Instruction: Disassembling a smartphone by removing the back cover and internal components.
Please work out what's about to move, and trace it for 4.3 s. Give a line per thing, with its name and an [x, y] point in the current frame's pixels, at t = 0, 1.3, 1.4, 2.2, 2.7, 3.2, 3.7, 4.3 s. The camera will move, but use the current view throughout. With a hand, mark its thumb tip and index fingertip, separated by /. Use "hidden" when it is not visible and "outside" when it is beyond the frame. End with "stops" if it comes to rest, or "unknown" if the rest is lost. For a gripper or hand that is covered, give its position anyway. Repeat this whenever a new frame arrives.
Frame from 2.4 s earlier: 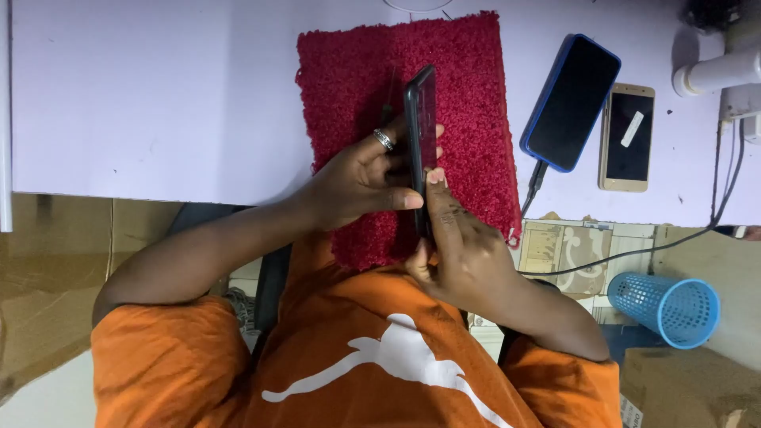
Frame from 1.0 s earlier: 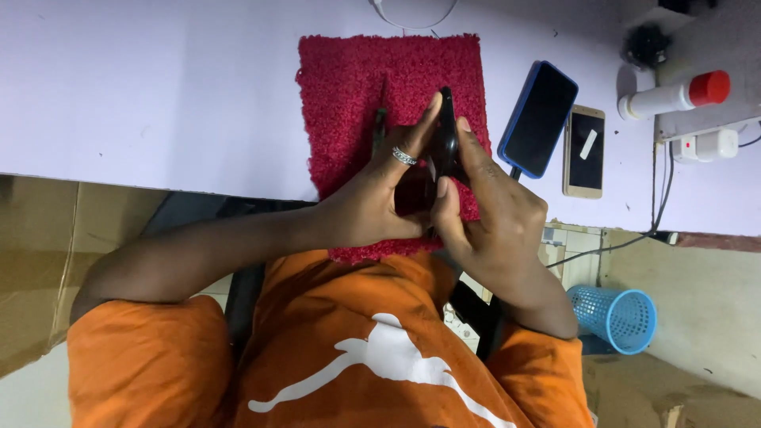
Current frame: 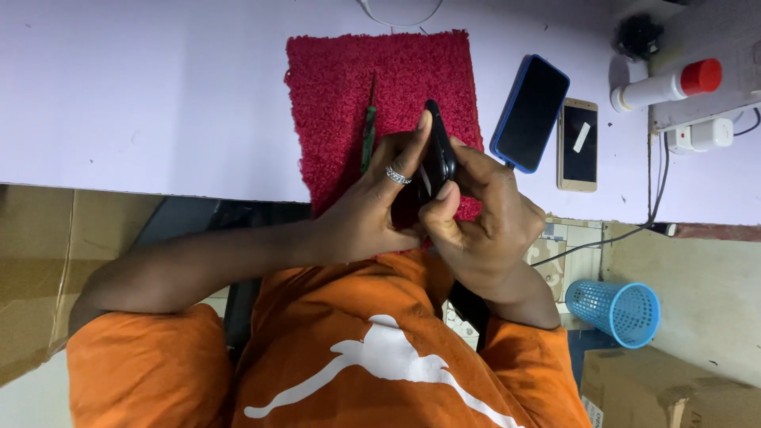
black smartphone with BL-34ET battery: [433, 160] [403, 144] [402, 145] [374, 140] [388, 140] [389, 137] [383, 135] [379, 135]
black phone back cover: [442, 151] [410, 137] [410, 138] [396, 129] [456, 99] [468, 106] [454, 116] [446, 100]
left hand: [432, 234]/[419, 116] [416, 201]/[391, 87] [415, 201]/[389, 88] [389, 169]/[387, 100] [381, 164]/[390, 108] [369, 123]/[399, 90] [362, 119]/[396, 92] [358, 120]/[394, 92]
right hand: [450, 178]/[459, 145] [412, 215]/[422, 152] [412, 216]/[423, 152] [419, 210]/[425, 160] [519, 144]/[510, 111] [518, 124]/[514, 97] [474, 128]/[489, 96] [455, 144]/[461, 120]

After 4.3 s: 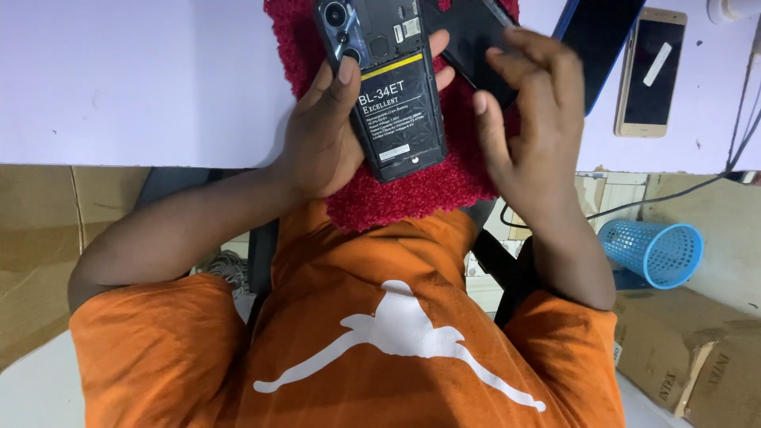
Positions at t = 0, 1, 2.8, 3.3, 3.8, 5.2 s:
black smartphone with BL-34ET battery: [383, 81] [467, 68] [408, 118] [417, 109] [411, 106] [373, 94]
black plastic inner phone frame: [380, 64] [472, 50] [413, 99] [421, 93] [416, 87] [370, 79]
left hand: [350, 65]/[404, 15] [372, 110]/[391, 91] [428, 136]/[452, 120] [432, 134]/[455, 122] [413, 95]/[433, 94] [343, 115]/[433, 103]
right hand: [484, 91]/[494, 54] [497, 126]/[484, 110] unknown

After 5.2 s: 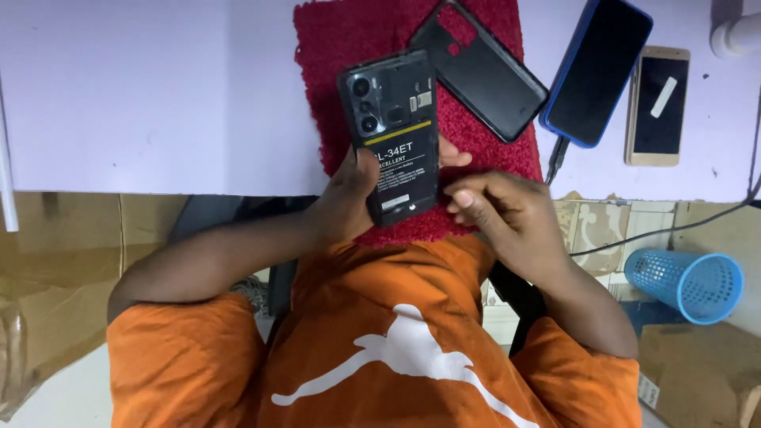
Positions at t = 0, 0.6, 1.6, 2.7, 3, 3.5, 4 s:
black smartphone with BL-34ET battery: [391, 137] [435, 155] [456, 145] [455, 148] [417, 155] [423, 170] [417, 171]
black plastic inner phone frame: [389, 124] [435, 152] [454, 144] [452, 148] [427, 144] [430, 159] [423, 163]
left hand: [365, 155]/[445, 143] [448, 178]/[450, 79] [467, 199]/[453, 77] [446, 187]/[451, 94] [394, 157]/[463, 166] [382, 156]/[463, 193] [378, 156]/[401, 157]
right hand: [460, 193]/[453, 188] [483, 150]/[488, 118] [474, 161]/[501, 94] [469, 172]/[511, 108] [511, 148]/[529, 105] [452, 181]/[502, 88] [450, 175]/[474, 116]

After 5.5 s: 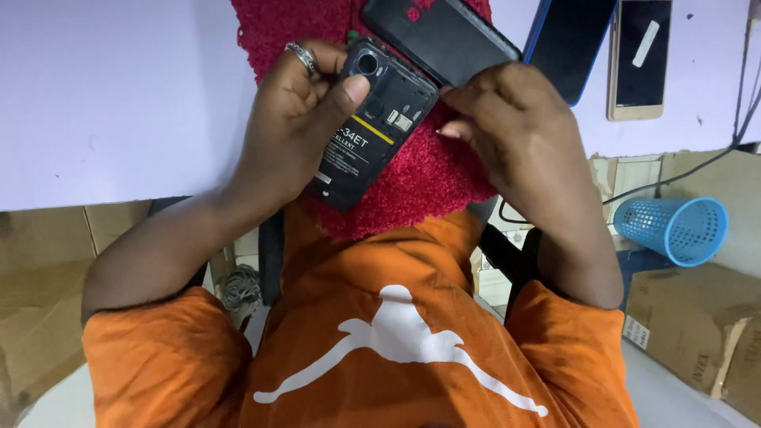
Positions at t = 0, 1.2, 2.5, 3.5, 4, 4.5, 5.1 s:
black smartphone with BL-34ET battery: [366, 125] [413, 170] [421, 150] [390, 62] [376, 85] stops
black plastic inner phone frame: [373, 115] [419, 177] [439, 170] [420, 174] [427, 202] [429, 207] [469, 183]
left hand: [358, 85]/[356, 82] [375, 189]/[389, 160] [445, 207]/[432, 207] [377, 102]/[376, 85] [362, 85]/outside [363, 83]/outside [362, 83]/[311, 4]
right hand: [439, 129]/[445, 92] [476, 145]/[447, 125] [479, 178]/[460, 107] [478, 183]/[451, 133] [457, 215]/[468, 183] [456, 227]/[466, 198] [527, 223]/[513, 181]

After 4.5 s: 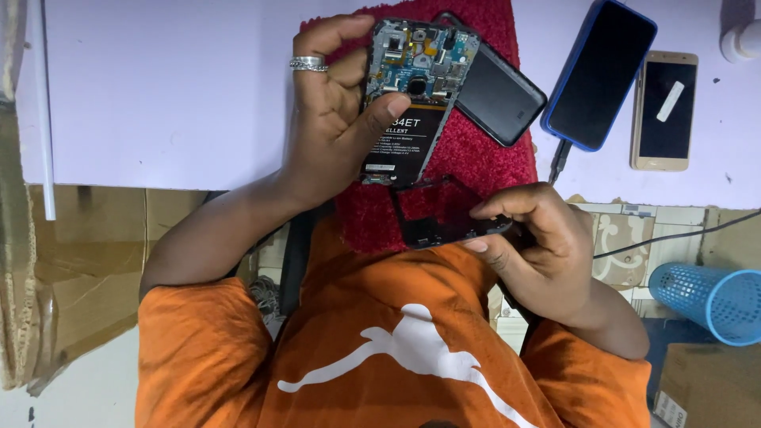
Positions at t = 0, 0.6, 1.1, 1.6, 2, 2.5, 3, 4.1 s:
black smartphone with BL-34ET battery: [414, 102] [414, 102] [414, 104] [422, 135] [424, 139] [425, 136] [423, 129] [396, 103]
black plastic inner phone frame: [447, 214] [485, 194] [520, 115] [514, 69] [499, 68] [492, 73] [485, 70] [485, 70]
left hand: [402, 100]/[366, 32] [401, 101]/[369, 36] [403, 103]/[372, 42] [412, 133]/[393, 74] [414, 138]/[399, 85] [414, 134]/[402, 81] [404, 119]/[398, 60] [342, 86]/[427, 62]
right hand: [470, 237]/[482, 212] [534, 236]/[527, 201] [576, 161]/[587, 142] [574, 83]/[590, 62] [549, 81]/[560, 63] [537, 84]/[550, 70] [450, 162]/[459, 139] [478, 151]/[469, 133]

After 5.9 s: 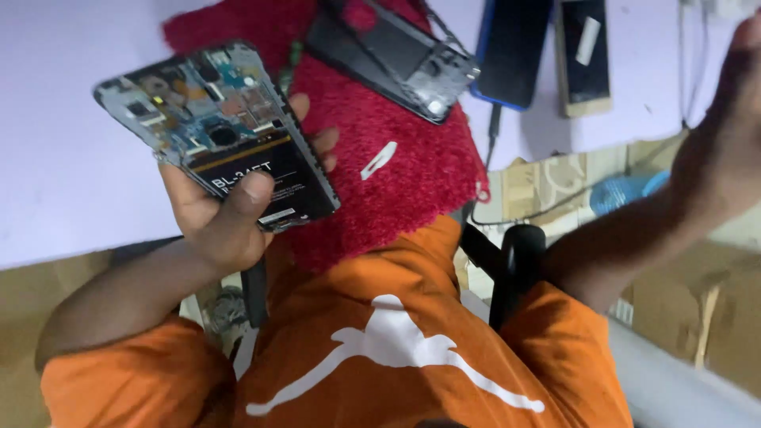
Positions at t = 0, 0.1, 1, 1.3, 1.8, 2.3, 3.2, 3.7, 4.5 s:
black smartphone with BL-34ET battery: [224, 137] [121, 148] [244, 104] [275, 102] [277, 119] stops
green-handled screwdriver: [290, 67] [290, 67] [378, 126] [376, 187] [353, 186] [352, 185] [371, 172] [365, 179] [361, 176]
left hand: [258, 177]/[206, 108] [181, 185]/[103, 100] [260, 131]/[235, 65] [295, 126]/[256, 76] [290, 124]/[254, 77] [287, 122]/[258, 81] [286, 122]/[256, 82] [286, 124]/[254, 81] [288, 121]/[251, 73]

